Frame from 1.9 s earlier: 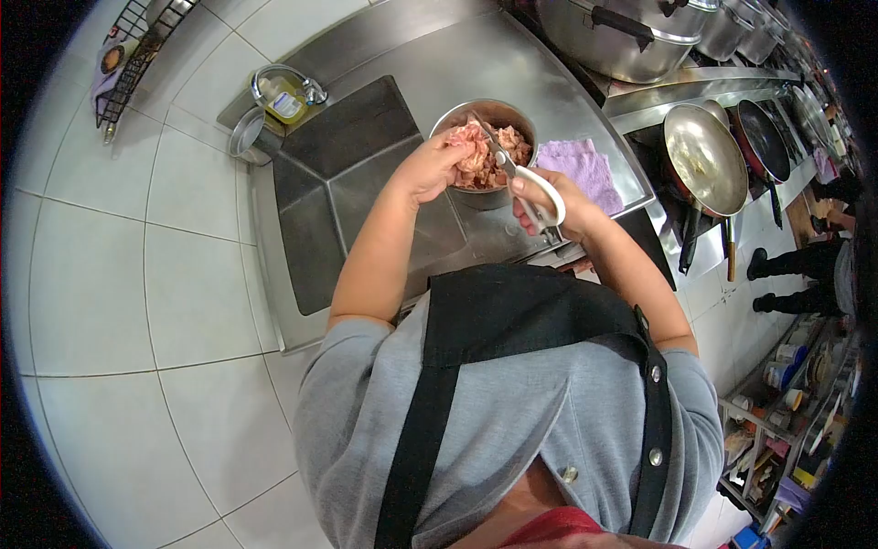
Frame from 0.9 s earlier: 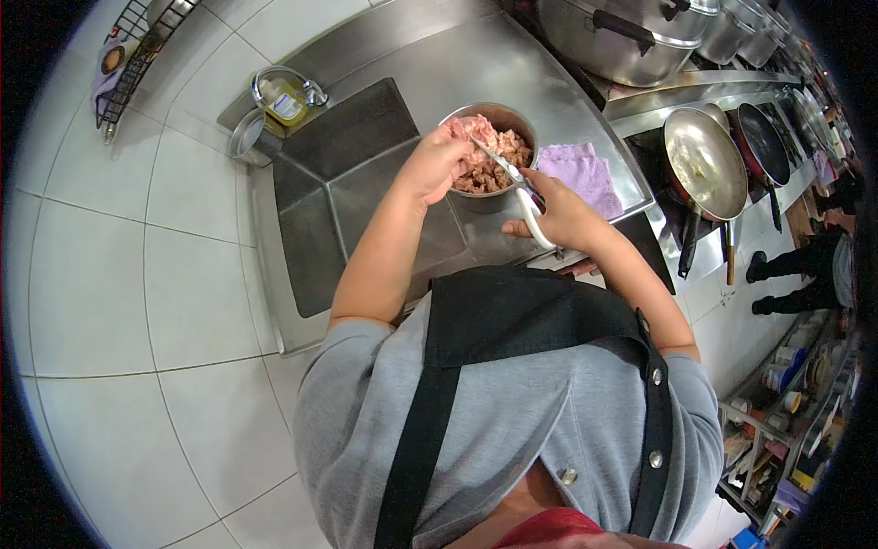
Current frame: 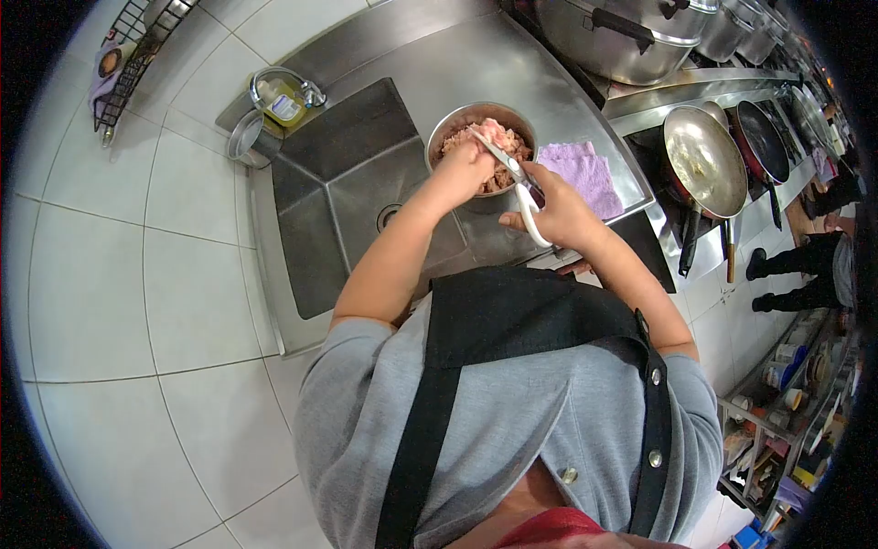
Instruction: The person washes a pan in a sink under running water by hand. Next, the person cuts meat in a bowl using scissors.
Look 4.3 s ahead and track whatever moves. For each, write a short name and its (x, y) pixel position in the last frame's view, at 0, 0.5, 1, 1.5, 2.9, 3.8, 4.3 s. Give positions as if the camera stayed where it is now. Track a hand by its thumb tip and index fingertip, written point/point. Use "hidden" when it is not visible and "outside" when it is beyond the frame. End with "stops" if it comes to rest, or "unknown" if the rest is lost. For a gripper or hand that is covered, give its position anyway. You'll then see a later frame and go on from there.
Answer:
left hand: (486, 143)/(498, 137) (489, 146)/(495, 142) (476, 160)/(466, 160) (483, 141)/(491, 143) (468, 127)/(482, 129) (479, 142)/(486, 138) (486, 148)/(490, 144)
right hand: (508, 217)/(525, 161) (514, 209)/(523, 171) (517, 199)/(524, 164) (507, 203)/(509, 178) (514, 207)/(503, 188) (517, 207)/(524, 172) (512, 203)/(523, 168)

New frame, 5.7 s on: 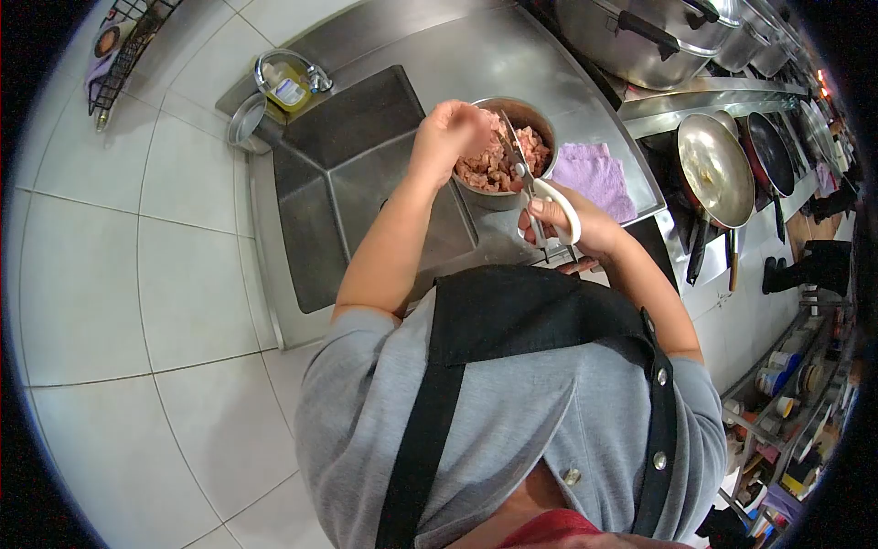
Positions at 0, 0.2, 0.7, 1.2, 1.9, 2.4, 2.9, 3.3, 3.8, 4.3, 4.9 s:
white-handled kitchen scissors: (528, 178) (528, 179) (528, 169) (530, 167) (536, 169) (534, 172) (540, 166) (539, 165) (533, 159) stops
piece of raw pink meat: (486, 128) (482, 119) (491, 124) (490, 121) (504, 126) (502, 127) (512, 126) (513, 127) (504, 120) (506, 126) (498, 128)
left hand: (478, 117)/(473, 105) (473, 109)/(475, 99) (489, 125)/(495, 113) (485, 121)/(495, 122) (500, 130)/(508, 117) (493, 130)/(499, 121) (504, 148)/(516, 130) (499, 124)/(517, 124) (504, 117)/(511, 114) (507, 131)/(515, 122) (493, 129)/(503, 126)
right hand: (534, 198)/(514, 194) (538, 201)/(516, 192) (522, 189)/(511, 182) (521, 206)/(535, 169) (532, 205)/(544, 164) (528, 216)/(543, 163) (527, 207)/(543, 155) (529, 213)/(543, 151) (525, 199)/(543, 147) stops

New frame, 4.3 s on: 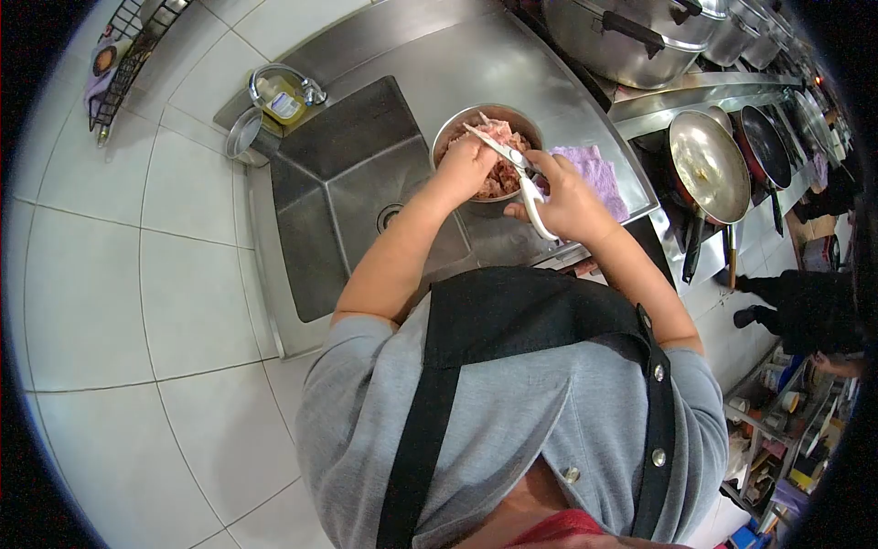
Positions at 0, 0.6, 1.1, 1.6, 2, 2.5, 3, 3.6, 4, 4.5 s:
white-handled kitchen scissors: (521, 165) (519, 166) (525, 166) (530, 173) (526, 171) (524, 165) (523, 164) (517, 159) (528, 158) (551, 167)
piece of raw pink meat: (492, 133) (485, 135) (491, 133) (490, 136) (494, 137) (494, 137) (494, 139) (482, 131) (491, 136) (473, 141)
left hand: (493, 138)/(501, 129) (479, 136)/(489, 133) (478, 134)/(486, 126) (473, 130)/(497, 127) (488, 141)/(501, 133) (494, 148)/(507, 138) (497, 155)/(506, 150) (501, 170)/(508, 157) (489, 147)/(485, 120) (466, 122)/(472, 111)
right hand: (516, 204)/(530, 156) (518, 204)/(532, 155) (524, 194)/(537, 165) (520, 208)/(530, 173) (518, 216)/(534, 167) (518, 207)/(533, 159) (516, 202)/(533, 153) (511, 190)/(525, 149) (549, 176)/(543, 144) (574, 191)/(568, 154)

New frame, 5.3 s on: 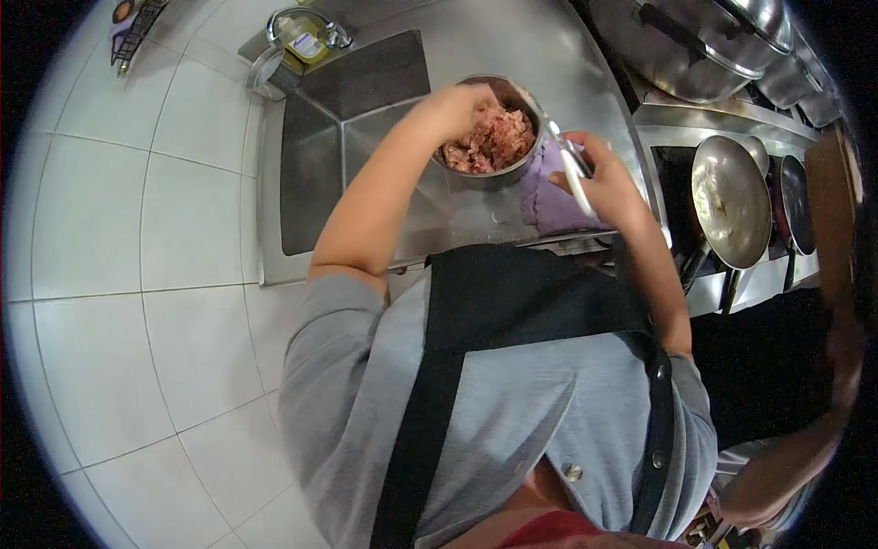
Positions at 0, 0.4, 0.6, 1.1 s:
white-handled kitchen scissors: (561, 141) (531, 119) (510, 120) (529, 143)
left hand: (483, 120)/(493, 105) (508, 116)/(510, 113) (500, 99)/(508, 106) (466, 88)/(474, 84)
right hand: (557, 177)/(566, 142) (546, 156)/(553, 109) (525, 160)/(529, 106) (537, 184)/(552, 137)

